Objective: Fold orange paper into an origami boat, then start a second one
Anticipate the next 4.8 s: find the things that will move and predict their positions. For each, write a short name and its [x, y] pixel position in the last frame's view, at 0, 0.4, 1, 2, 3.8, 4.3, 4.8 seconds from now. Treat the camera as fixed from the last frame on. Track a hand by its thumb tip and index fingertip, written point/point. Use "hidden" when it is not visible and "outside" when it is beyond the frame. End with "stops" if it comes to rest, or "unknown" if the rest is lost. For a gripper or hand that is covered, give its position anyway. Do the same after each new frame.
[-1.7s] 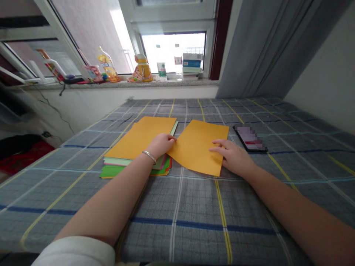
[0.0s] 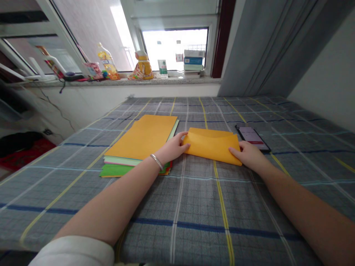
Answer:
orange paper sheet: [212, 146] [210, 147] [210, 148] [208, 146] [212, 154] [213, 157] [213, 157]
left hand: [189, 145]/[188, 134] [188, 146]/[189, 139] [187, 149]/[185, 138] [190, 136]/[187, 129] [190, 140]/[190, 136] stops
right hand: [229, 149]/[232, 152] [230, 148]/[230, 150] [227, 149]/[227, 144] [227, 145]/[226, 145] [230, 144]/[228, 133] [231, 143]/[231, 139] [231, 143]/[230, 138]

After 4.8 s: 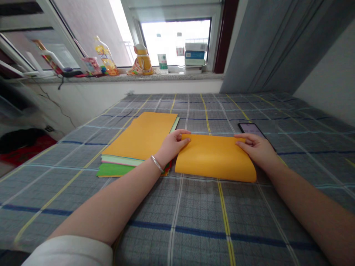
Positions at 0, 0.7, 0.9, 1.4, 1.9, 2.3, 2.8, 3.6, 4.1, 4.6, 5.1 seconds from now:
orange paper sheet: [215, 157] [211, 154] [212, 149] [210, 147] [211, 147] stops
left hand: [192, 141]/[191, 135] [188, 138]/[190, 136] [188, 135]/[190, 135] [188, 134]/[191, 135] [194, 137]/[194, 139] [208, 145]/[196, 140] [209, 148]/[202, 139] [203, 143]/[199, 133] [211, 152]/[211, 142] [217, 163]/[215, 142] [225, 164]/[219, 146]
right hand: [234, 143]/[233, 137] [228, 142]/[225, 138] [226, 138]/[223, 137] stops

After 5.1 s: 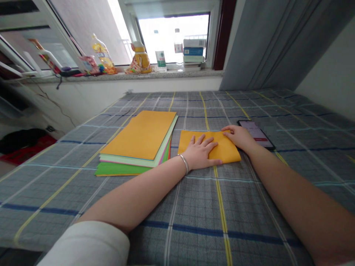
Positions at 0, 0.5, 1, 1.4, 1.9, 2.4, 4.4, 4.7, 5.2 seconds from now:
left hand: [223, 162]/[218, 144] [224, 163]/[219, 141] [215, 164]/[213, 140] [201, 165]/[204, 139] [183, 166]/[194, 139] [185, 164]/[191, 139] [185, 136]/[185, 132] [181, 128]/[182, 131] [182, 130]/[181, 136]
right hand: [224, 133]/[222, 132] [219, 142]/[218, 138] [215, 163]/[220, 161] [220, 165]/[223, 159] [234, 166]/[233, 158] [237, 167]/[237, 158] [227, 135]/[225, 133] stops

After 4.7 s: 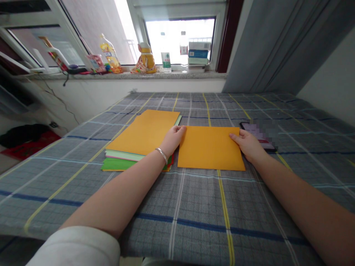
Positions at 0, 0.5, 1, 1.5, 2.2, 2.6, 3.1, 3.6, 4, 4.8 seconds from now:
left hand: [185, 128]/[186, 130] [186, 129]/[185, 136] [188, 130]/[188, 132] [188, 132]/[190, 127] [188, 133]/[191, 132] [187, 133]/[193, 133] [193, 135]/[195, 135] [201, 141]/[201, 137] [203, 146]/[206, 138] [200, 162]/[203, 139]

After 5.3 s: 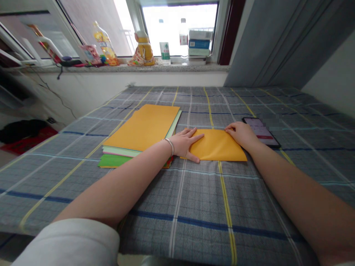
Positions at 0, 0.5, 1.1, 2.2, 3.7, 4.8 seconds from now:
left hand: [200, 163]/[203, 135] [205, 152]/[204, 137] [210, 139]/[209, 136] [218, 159]/[219, 138] [243, 164]/[231, 135] [213, 158]/[214, 148]
right hand: [228, 130]/[225, 131] [228, 130]/[225, 131] [227, 130]/[225, 131] [227, 130]/[225, 131] [227, 130]/[225, 130] [222, 142]/[219, 142]

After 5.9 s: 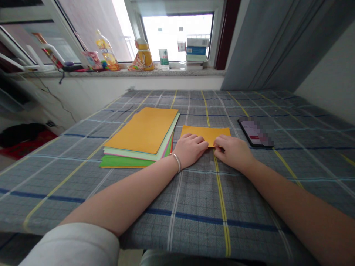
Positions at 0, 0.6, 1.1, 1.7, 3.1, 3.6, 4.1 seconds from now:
orange paper sheet: [207, 137] [204, 133] [202, 134] [205, 134] [213, 134] stops
left hand: [208, 148]/[204, 148] [199, 140]/[197, 143] [200, 143]/[202, 143] [202, 146]/[200, 147] [191, 144]/[190, 144] [187, 144]/[188, 146] [185, 140]/[187, 137]
right hand: [218, 147]/[217, 149] [233, 139]/[232, 140] [218, 145]/[217, 145] [217, 148]/[216, 151] [237, 141]/[237, 143] [239, 143]/[240, 145] [237, 145]/[236, 146]

